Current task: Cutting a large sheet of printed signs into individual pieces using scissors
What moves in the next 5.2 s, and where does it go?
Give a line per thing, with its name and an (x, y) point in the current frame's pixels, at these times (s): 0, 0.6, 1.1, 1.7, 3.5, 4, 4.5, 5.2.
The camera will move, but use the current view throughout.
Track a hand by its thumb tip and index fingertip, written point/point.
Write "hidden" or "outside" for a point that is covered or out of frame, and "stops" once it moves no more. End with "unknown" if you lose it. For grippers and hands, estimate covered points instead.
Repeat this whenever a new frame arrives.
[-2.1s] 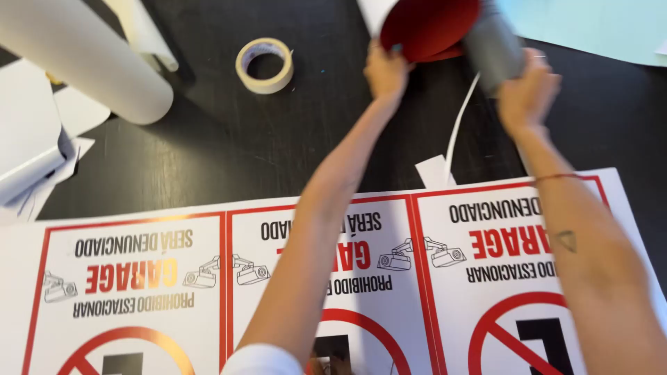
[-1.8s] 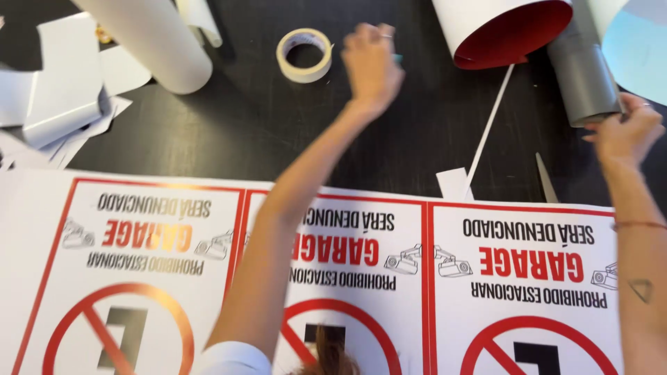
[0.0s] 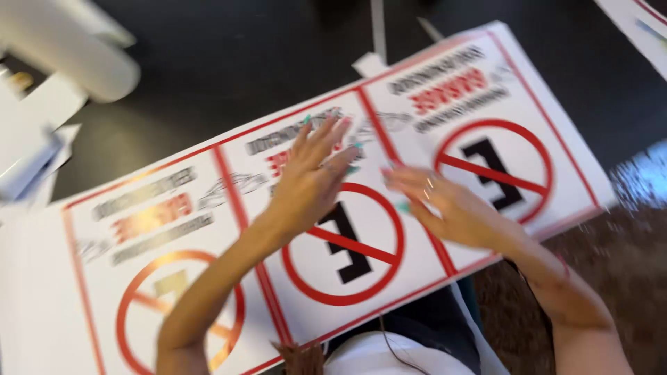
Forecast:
large sheet of printed no-parking signs: (318, 214) (343, 218) (374, 220) (339, 270) (356, 251) (347, 256) (354, 257) (336, 239)
green-handled scissors: (430, 30) (430, 30) (430, 30) (430, 30) hidden hidden (665, 315) outside
wide white paper strip: (369, 66) (369, 66) (369, 66) (515, 234) (432, 118) (432, 118) hidden hidden
thin straight white paper strip: (377, 26) (377, 26) (377, 26) (436, 229) (460, 104) (460, 104) hidden hidden
long curled thin paper strip: hidden hidden (421, 328) outside (496, 108) (496, 108) hidden hidden
left hand: (348, 162)/(353, 145) (463, 315)/(496, 292) (401, 282)/(410, 250) (369, 343)/(381, 314) (409, 363)/(460, 355) outside/(357, 367) outside/(375, 369) (474, 369)/(482, 360)
right hand: (409, 202)/(389, 181) (620, 146)/(621, 142) (634, 217)/(632, 204) (424, 187)/(446, 160) unknown

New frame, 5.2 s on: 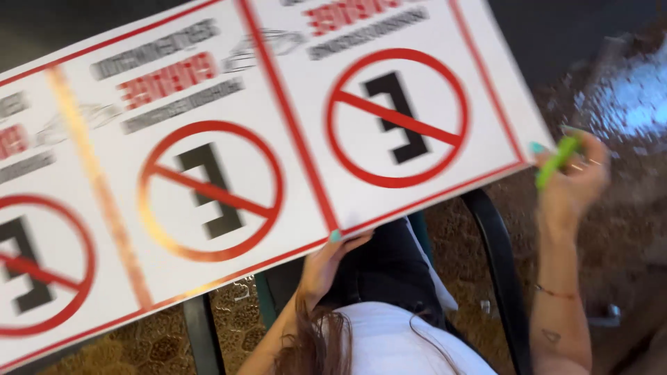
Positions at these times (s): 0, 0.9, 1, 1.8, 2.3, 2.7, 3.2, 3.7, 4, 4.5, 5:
large sheet of printed no-parking signs: (198, 151) (141, 151) (143, 158) (168, 187) (164, 192) (165, 187) (171, 185) (158, 190) (152, 190) (152, 186) (146, 179)
green-handled scissors: (560, 156) (530, 111) (534, 140) (334, 230) (325, 229) (328, 226) (333, 226) (337, 225) (338, 224) (338, 225) (335, 219)
left hand: (337, 235)/(351, 224) (124, 259)/(126, 248) (158, 256)/(160, 242) (271, 198)/(271, 190) (268, 199)/(272, 194) (270, 198)/(273, 193) (275, 196)/(280, 194) (259, 202)/(266, 209) (250, 203)/(259, 212) stops
right hand: (537, 149)/(573, 131) (496, 112)/(526, 99) (495, 132)/(532, 115) (311, 268)/(307, 246) (299, 262)/(296, 245) (302, 259)/(299, 244) (301, 260)/(301, 248) (304, 261)/(297, 251) (305, 261)/(298, 252) (304, 262)/(298, 252) (301, 259)/(295, 245)

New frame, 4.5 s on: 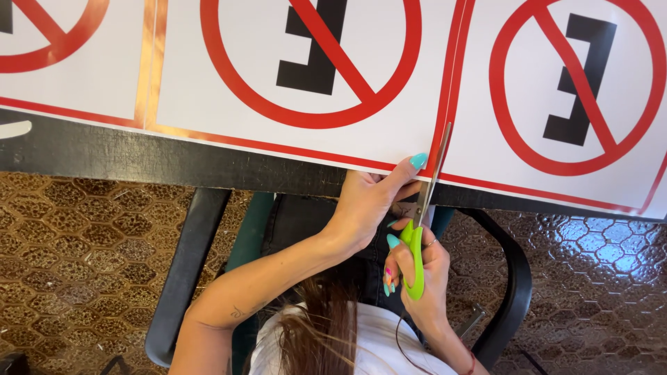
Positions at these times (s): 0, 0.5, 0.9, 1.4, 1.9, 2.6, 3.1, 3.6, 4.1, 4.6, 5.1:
large sheet of printed no-parking signs: (310, 47) (313, 32) (317, 24) (313, 24) (317, 10) (320, 4) (321, 2) outside outside outside outside
green-handled scissors: (420, 217) (424, 209) (426, 203) (424, 201) (426, 197) (428, 192) (429, 191) (444, 200) (510, 221) (608, 187) (482, 192)
left hand: (418, 162)/(414, 180) (419, 161)/(419, 178) (421, 162)/(424, 167) (419, 160)/(424, 168) (418, 162)/(419, 177) (424, 163)/(412, 182) (424, 164)/(413, 183) (423, 163)/(432, 164) (403, 187)/(430, 148) (391, 148)/(439, 126) (423, 118)/(442, 91)
right hand: (396, 246)/(395, 231) (397, 241)/(397, 223) (401, 227)/(401, 215) (398, 225)/(398, 216) (399, 224)/(397, 212) (402, 214)/(400, 207) (403, 215)/(401, 204) (423, 231)/(410, 216) (506, 263)/(474, 239) (615, 235)/(562, 218) (478, 226)/(446, 216)

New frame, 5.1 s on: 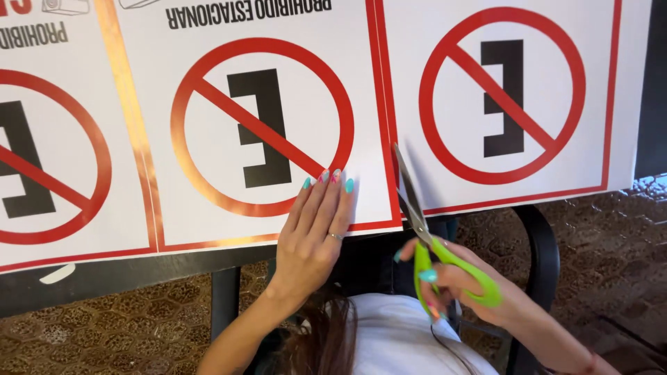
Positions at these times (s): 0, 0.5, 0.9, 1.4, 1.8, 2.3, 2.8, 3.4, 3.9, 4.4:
large sheet of printed no-parking signs: (258, 94) (249, 92) (244, 93) (241, 92) (241, 93) (240, 94) (240, 93) (240, 88) (237, 88) (233, 86)
green-handled scissors: (425, 235) (404, 194) (400, 188) (401, 187) (401, 187) (399, 186) (401, 187) (399, 175) (391, 142) (390, 142)
left hand: (341, 209)/(349, 185) (336, 205)/(346, 180) (333, 206)/(343, 181) (328, 206)/(342, 180) (328, 207)/(342, 180) (329, 208)/(341, 182) (330, 208)/(342, 182) (350, 198)/(351, 166) stops
right hand: (425, 270)/(404, 261) (387, 221)/(382, 201) (380, 214)/(378, 196) (381, 213)/(378, 195) (379, 217)/(376, 195) (377, 217)/(374, 199) (378, 218)/(376, 199) (381, 204)/(381, 186) (372, 169)/(366, 156) (369, 173)/(370, 158)

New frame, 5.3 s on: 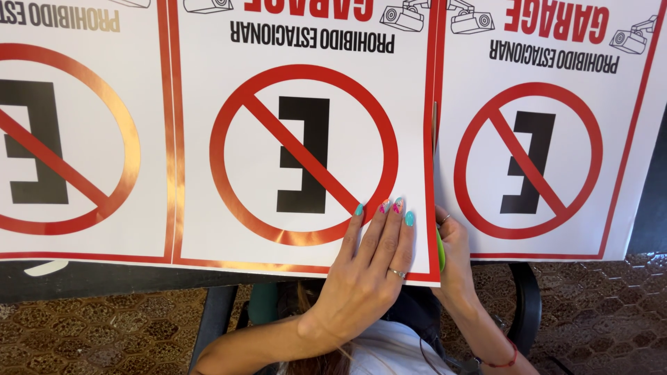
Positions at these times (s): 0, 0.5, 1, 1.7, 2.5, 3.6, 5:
large sheet of printed no-parking signs: (305, 117) (306, 115) (303, 115) (305, 110) (308, 107) stops
green-handled scissors: (436, 193) (437, 185) (439, 170) (441, 156) (442, 145) (445, 123) (444, 120)
left hand: (404, 247)/(411, 219) (404, 249)/(411, 220) (403, 248)/(410, 219) (404, 249)/(413, 223) (407, 250)/(413, 223) (409, 254)/(415, 227) (413, 257)/(417, 225)
right hand: (408, 218)/(408, 204) (414, 211)/(410, 196) (413, 202)/(412, 189) (416, 188)/(415, 174) (419, 175)/(414, 162) (423, 154)/(419, 145) (421, 150)/(421, 139)

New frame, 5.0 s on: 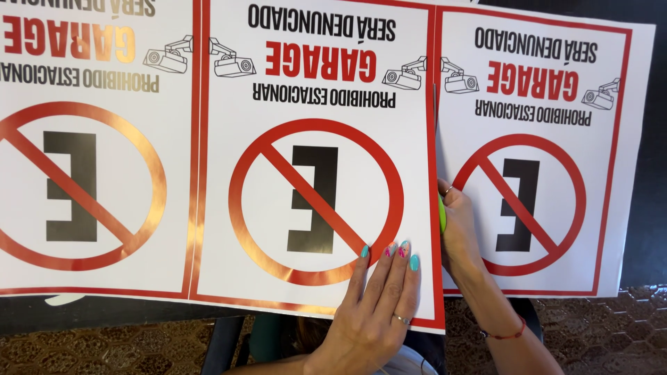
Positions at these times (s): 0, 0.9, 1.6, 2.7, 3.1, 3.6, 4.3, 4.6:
large sheet of printed no-parking signs: (318, 154) (314, 158) (311, 156) (314, 146) (359, 159) (396, 172) (404, 172) (403, 174)
green-handled scissors: (438, 165) (439, 145) (442, 131) (441, 131) (477, 152) (528, 164) (550, 155) (551, 159)
left hand: (413, 292)/(416, 262) (414, 291)/(413, 270) (411, 294)/(413, 270) (380, 350)/(400, 291) outside (540, 8)/(518, 7) outside/(536, 0) outside/(537, 2)
right hand: (418, 191)/(418, 180) (418, 172)/(413, 165) (425, 157)/(420, 148) (412, 159)/(413, 145) (455, 190)/(452, 159) (486, 196)/(486, 174) (510, 189)/(514, 156) (514, 192)/(518, 165)

